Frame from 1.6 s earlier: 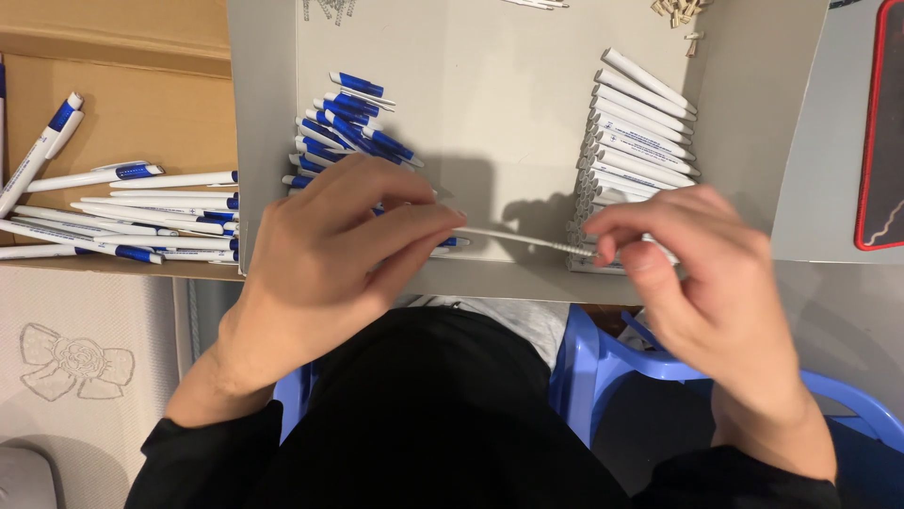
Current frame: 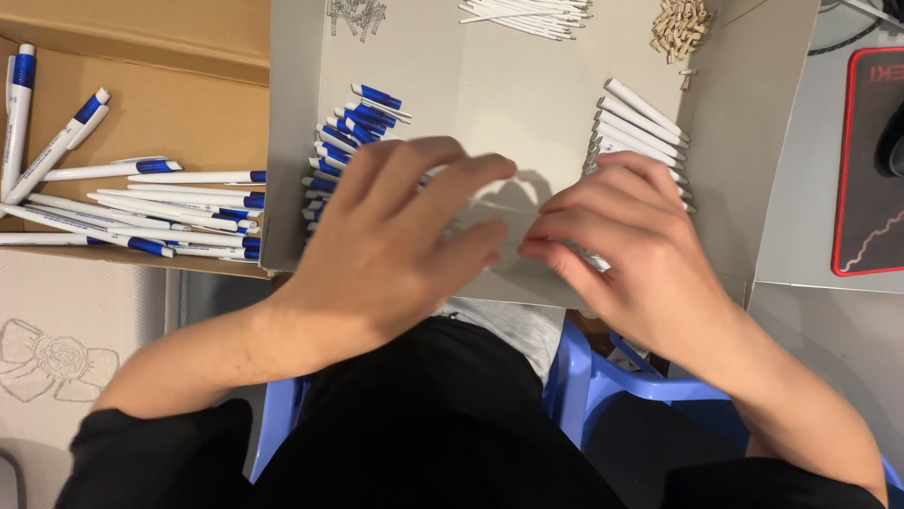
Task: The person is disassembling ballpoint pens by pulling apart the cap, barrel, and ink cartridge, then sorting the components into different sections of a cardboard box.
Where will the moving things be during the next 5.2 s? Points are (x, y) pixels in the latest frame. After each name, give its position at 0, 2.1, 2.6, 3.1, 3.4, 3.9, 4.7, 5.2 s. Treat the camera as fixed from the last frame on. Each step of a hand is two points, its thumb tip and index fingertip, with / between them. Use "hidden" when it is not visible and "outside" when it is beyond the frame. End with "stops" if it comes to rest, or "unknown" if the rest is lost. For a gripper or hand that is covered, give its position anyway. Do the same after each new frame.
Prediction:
white pen barrel: hidden hidden hidden hidden (513, 249) (553, 218) (537, 223) (544, 232)
blue pen cap with white clip: hidden hidden hidden hidden (410, 274) (454, 216) (453, 211) (464, 223)
left hand: (497, 223)/(483, 230) (206, 199)/(221, 173) (204, 186)/(216, 170) unknown

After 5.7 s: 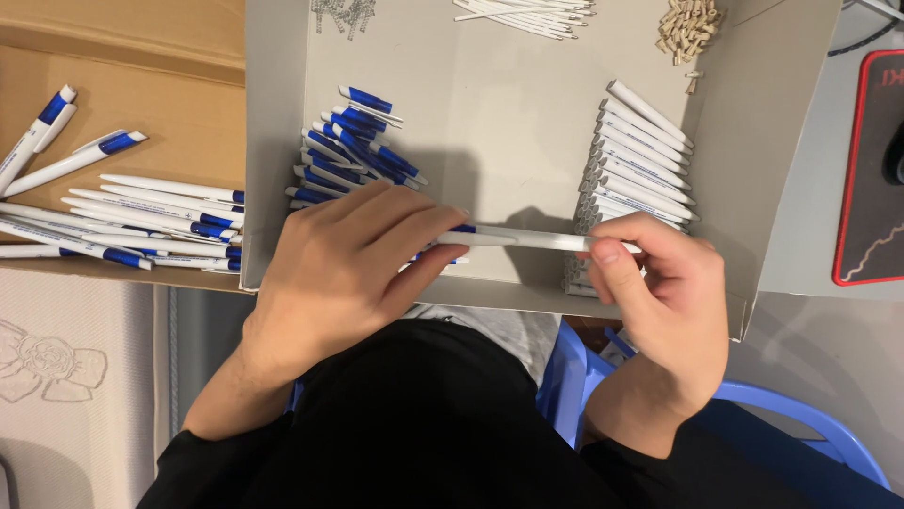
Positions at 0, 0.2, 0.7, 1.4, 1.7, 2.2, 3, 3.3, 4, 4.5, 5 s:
white pen barrel: (551, 242) (544, 246) (549, 247) (546, 245) (541, 254) (542, 257) (541, 250) (540, 257) (537, 256) (533, 258) (532, 262)
blue pen cap with white clip: (455, 233) (454, 241) (450, 244) (448, 241) (450, 247) stops
left hand: (459, 240)/(454, 224) (451, 236)/(457, 227) (450, 241)/(445, 236) (444, 239)/(440, 235) (447, 242)/(439, 239) (446, 247)/(438, 241) stops
right hand: (600, 237)/(594, 268) (603, 242)/(587, 260) (591, 249)/(583, 257) (597, 244)/(586, 256) (604, 238)/(588, 285) (615, 235)/(595, 295) (583, 251)/(583, 260) (611, 236)/(595, 298) (587, 250)/(582, 275) (588, 250)/(578, 286) (582, 256)/(566, 280)

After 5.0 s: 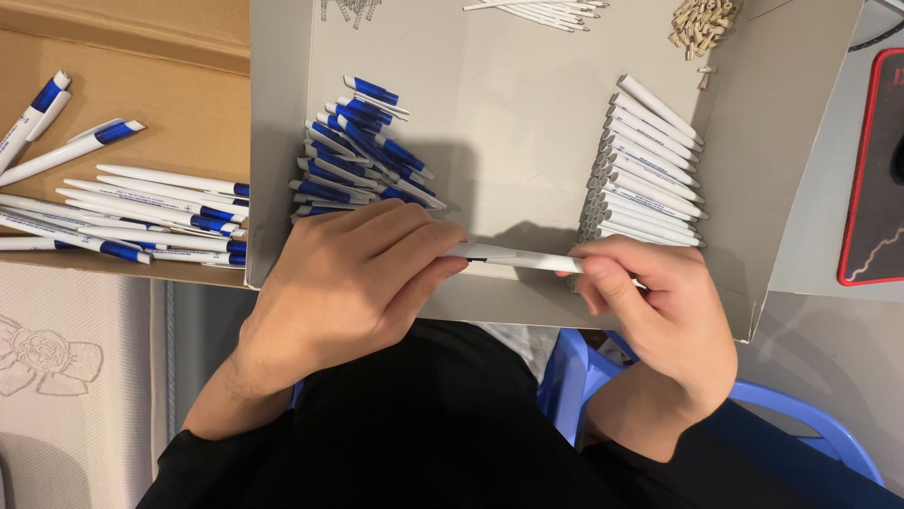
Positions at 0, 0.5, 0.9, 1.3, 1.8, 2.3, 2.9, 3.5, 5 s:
white pen barrel: (544, 262) (552, 262) (566, 252) (576, 242) (586, 242) (584, 245) (582, 260) (718, 219) (656, 205)
blue pen cap with white clip: (458, 250) (459, 252) (452, 234) (439, 217) (429, 216) (406, 224) (421, 267) (371, 215) (373, 244)
thin white ink cartridge: hidden hidden hidden (496, 223) (500, 228) (487, 226) (487, 248) (492, 187) (479, 219)
small metal spring: hidden hidden hidden hidden hidden hidden hidden (555, 173) (538, 215)
left hand: (456, 250)/(449, 242) (458, 252)/(453, 241) (446, 239)/(452, 215) (428, 222)/(438, 196) (422, 225)/(425, 210) (421, 242)/(420, 206) (416, 241)/(431, 256) (413, 206)/(386, 232) (406, 225)/(376, 254)
right hand: (593, 255)/(575, 279) (574, 273)/(560, 247) (580, 265)/(570, 249) (592, 255)/(587, 242) (597, 254)/(597, 242) (598, 255)/(595, 243) (600, 268)/(596, 251) (724, 232)/(725, 206) (682, 209)/(684, 210)

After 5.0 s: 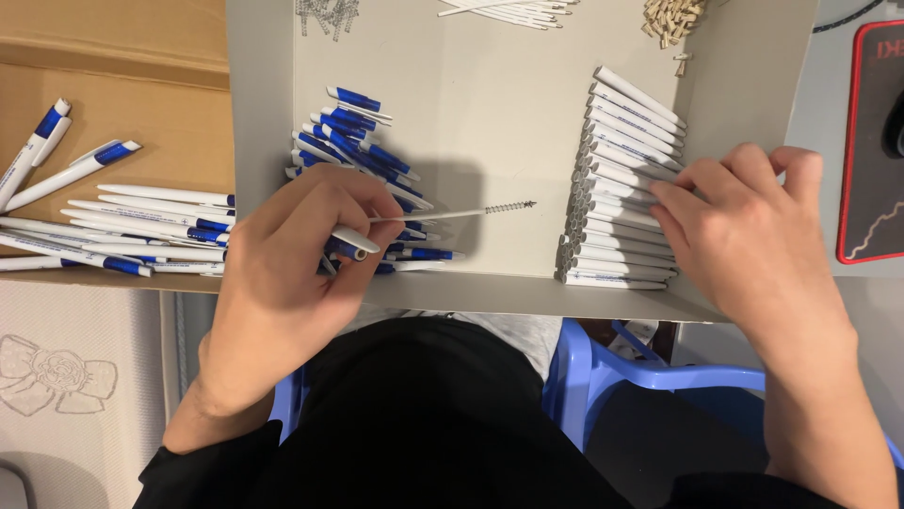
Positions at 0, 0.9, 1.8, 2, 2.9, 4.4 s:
blue pen cap with white clip: (350, 243) (376, 290) (249, 267) (250, 258) (296, 240) (465, 238)
thin white ink cartridge: (452, 213) (465, 261) (356, 210) (353, 204) (437, 138) hidden
small metal spring: (508, 206) (514, 268) hidden hidden hidden hidden
left hand: (383, 223)/(353, 252) (394, 255)/(379, 284) (308, 228)/(260, 265) (305, 220)/(256, 257) (371, 263)/(305, 230) (450, 255)/(416, 241)
right hand: (665, 196)/(666, 197) (544, 272)/(543, 274) (412, 54)/(416, 52) (366, 13)/(369, 17) (466, 142)/(462, 136) (550, 256)/(516, 204)

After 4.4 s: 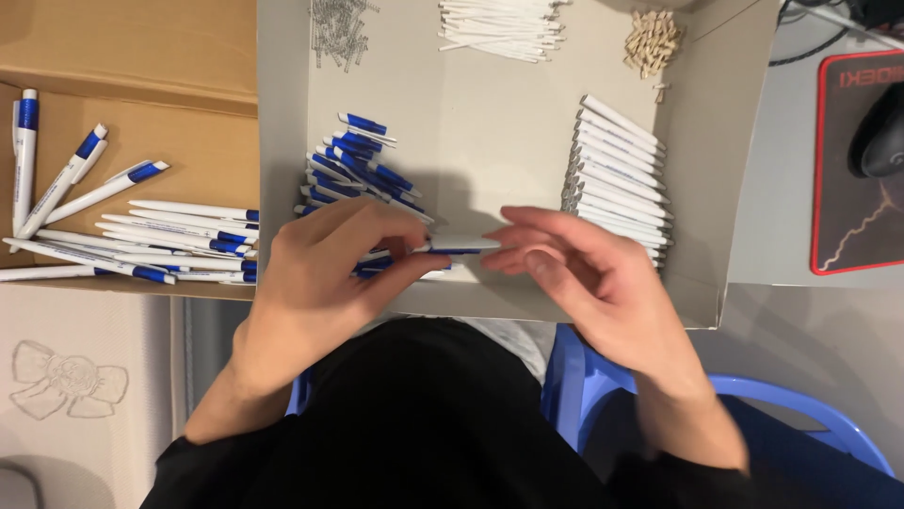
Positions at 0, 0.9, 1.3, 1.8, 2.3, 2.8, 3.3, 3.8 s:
blue pen cap with white clip: (455, 245) (492, 245) (460, 242) (348, 238) hidden hidden hidden hidden
small beige pen plunger: hidden hidden (493, 246) (485, 255) (634, 141) hidden hidden hidden
white and blue ballpoint pen: (106, 192) (106, 192) (106, 192) (106, 192) (106, 192) (106, 192) (100, 189) (36, 159)
left hand: (442, 259)/(411, 247) (465, 244)/(481, 239) (426, 241)/(456, 220) (308, 240)/(296, 257) (296, 261)/(292, 268) (140, 174)/(140, 169) (132, 187)/(124, 148) outside/(66, 208)
right hand: (529, 260)/(500, 215) (505, 261)/(494, 246) (503, 253)/(490, 239) (496, 259)/(487, 251) (639, 152)/(626, 143) (688, 15)/(703, 28) (672, 25)/(684, 42) (667, 121)/(655, 144)

